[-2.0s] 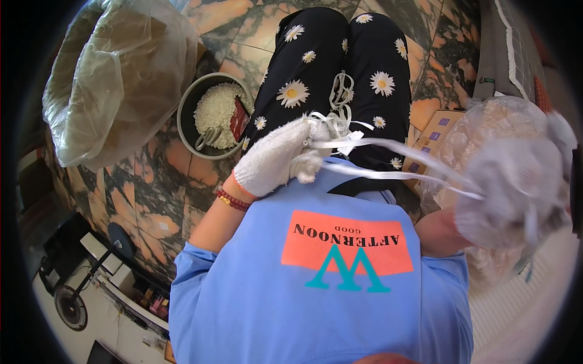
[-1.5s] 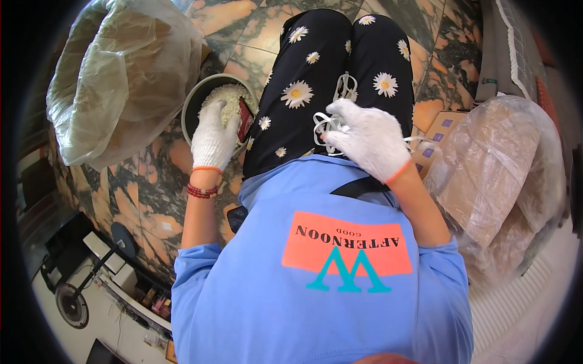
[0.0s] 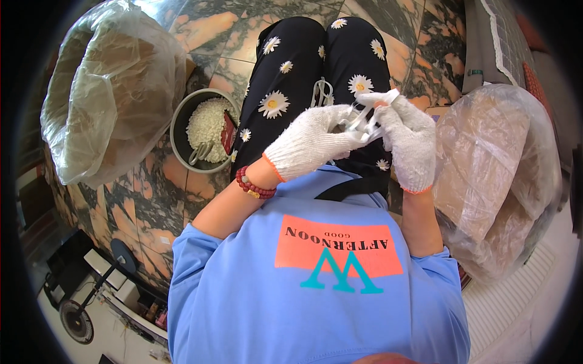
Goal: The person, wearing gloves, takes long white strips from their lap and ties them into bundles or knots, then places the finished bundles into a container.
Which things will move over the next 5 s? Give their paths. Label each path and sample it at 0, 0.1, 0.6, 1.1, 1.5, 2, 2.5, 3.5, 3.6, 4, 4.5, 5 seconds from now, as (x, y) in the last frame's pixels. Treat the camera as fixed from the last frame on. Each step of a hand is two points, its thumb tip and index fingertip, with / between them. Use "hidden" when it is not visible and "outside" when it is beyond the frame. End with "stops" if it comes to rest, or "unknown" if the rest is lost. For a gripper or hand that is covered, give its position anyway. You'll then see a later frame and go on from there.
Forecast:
white ribbon strip: (366, 121) (370, 119) (374, 118) (458, 131) (352, 79) hidden hidden hidden hidden hidden hidden hidden
white ribbon strip: hidden hidden hidden (315, 135) (315, 135) (366, 111) (444, 157) hidden hidden hidden hidden hidden
white ribbon strip: (322, 93) (322, 93) (322, 93) (322, 93) (322, 93) (322, 93) (322, 93) (322, 93) (322, 93) (321, 95) (322, 124) (326, 137)
left hand: (363, 134)/(368, 122) (361, 136)/(366, 118) (363, 132)/(363, 142) (283, 153)/(287, 163) (213, 129)/(206, 116) (348, 139)/(347, 133) (314, 166)/(304, 175) (225, 120)/(218, 111) (241, 114)/(237, 113) (264, 113)/(260, 116) (321, 141)/(322, 122) (317, 142)/(313, 144)
right hand: (374, 108)/(362, 100) (380, 104)/(368, 95) (390, 105)/(373, 99) (502, 114)/(495, 115) (342, 128)/(348, 108) (385, 104)/(379, 103) (553, 163)/(552, 161) (493, 173)/(500, 153) (471, 159)/(475, 146) (318, 126)/(310, 122) (328, 132)/(331, 126) (339, 140)/(330, 137)

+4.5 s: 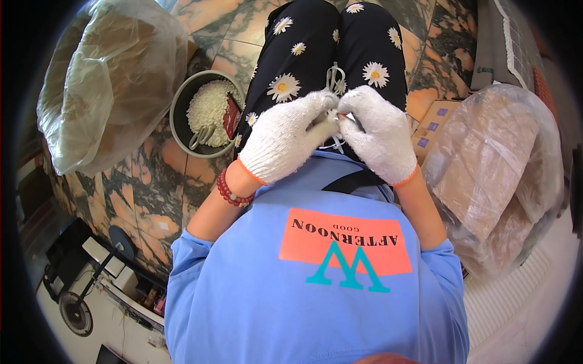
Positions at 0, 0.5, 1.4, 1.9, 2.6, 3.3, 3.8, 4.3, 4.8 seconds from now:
white ribbon strip: (334, 111) (338, 126) (331, 101) (373, 85) (480, 89) (408, 136) (489, 78) hidden hidden
white ribbon strip: hidden hidden hidden hidden (329, 114) (329, 114) (329, 114) (328, 117) (375, 98)
left hand: (332, 128)/(333, 109) (328, 130)/(324, 132) (302, 123)/(308, 133) (368, 117)/(369, 91) (314, 129)/(306, 137) (309, 166)/(291, 177) (218, 122)/(221, 122) (260, 94)/(260, 81) (356, 127)/(359, 99)
right hand: (339, 119)/(343, 114) (351, 129)/(341, 125) (341, 77)/(344, 77) (373, 87)/(370, 80) (502, 84)/(493, 91) (530, 112)/(525, 109) (484, 89)/(479, 82) (344, 99)/(342, 98) (372, 99)/(368, 97)

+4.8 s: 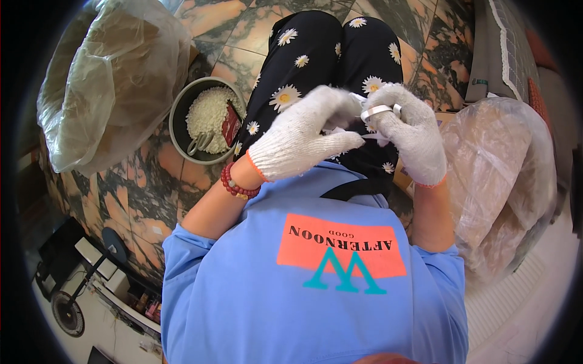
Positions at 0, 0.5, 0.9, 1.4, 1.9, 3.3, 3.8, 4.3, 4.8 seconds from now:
white ribbon strip: (375, 113) (386, 138) (386, 143) (376, 119) (400, 128) hidden hidden hidden hidden
white ribbon strip: hidden hidden hidden (325, 133) (333, 154) (383, 139) (394, 150) hidden hidden
white ribbon strip with tag: (343, 140) (343, 140) (343, 140) (343, 140) (346, 147) (352, 129) (288, 143) (311, 142) (353, 137)
left hand: (354, 140)/(358, 113) (341, 153)/(336, 161) (250, 159)/(241, 172) (261, 109)/(267, 96) (323, 143)/(322, 139) (357, 156)/(354, 166) (283, 163)/(271, 180) (317, 159)/(322, 162) (338, 151)/(333, 172)
right hand: (371, 113)/(368, 111) (443, 92)/(428, 86) (523, 127)/(521, 121) (363, 121)/(368, 112) (382, 124)/(385, 118) (426, 115)/(405, 121) (523, 139)/(522, 145) (456, 126)/(445, 113) (361, 130)/(347, 127)

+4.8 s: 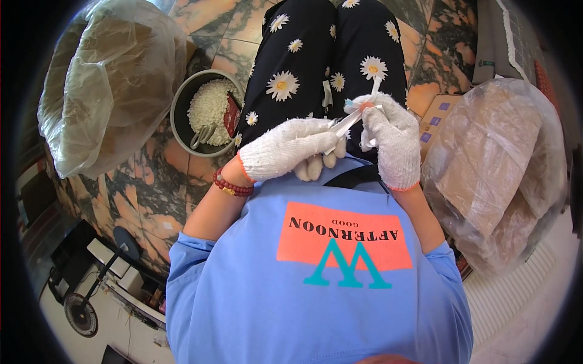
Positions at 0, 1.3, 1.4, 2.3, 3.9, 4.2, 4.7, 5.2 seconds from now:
white ribbon strip with tag: (351, 118) (389, 128) (386, 124) (479, 109) hidden hidden hidden hidden
left hand: (339, 136)/(336, 158) (283, 159)/(280, 177) (266, 153)/(269, 173) (273, 90)/(272, 84) (301, 113)/(294, 116) (302, 108)/(298, 114) (273, 84)/(278, 91) (263, 111)/(269, 107)
right hand: (364, 112)/(348, 110) (508, 105)/(503, 98) (501, 109)/(499, 106) (534, 115)/(528, 110) unknown

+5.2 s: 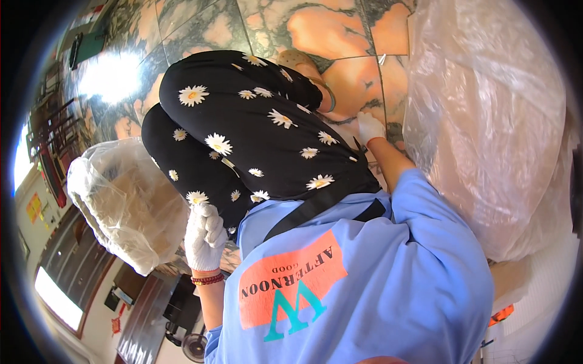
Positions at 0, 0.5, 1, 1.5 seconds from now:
short white ribbon scrap: (229, 165) (229, 165) (229, 165) (246, 172)
left hand: (199, 217)/(203, 209) (212, 187)/(226, 207) (205, 205)/(216, 216) (208, 179)/(212, 174)
right hand: (362, 125)/(362, 118) (333, 101)/(338, 96) (240, 165)/(222, 163) (248, 165)/(238, 166)

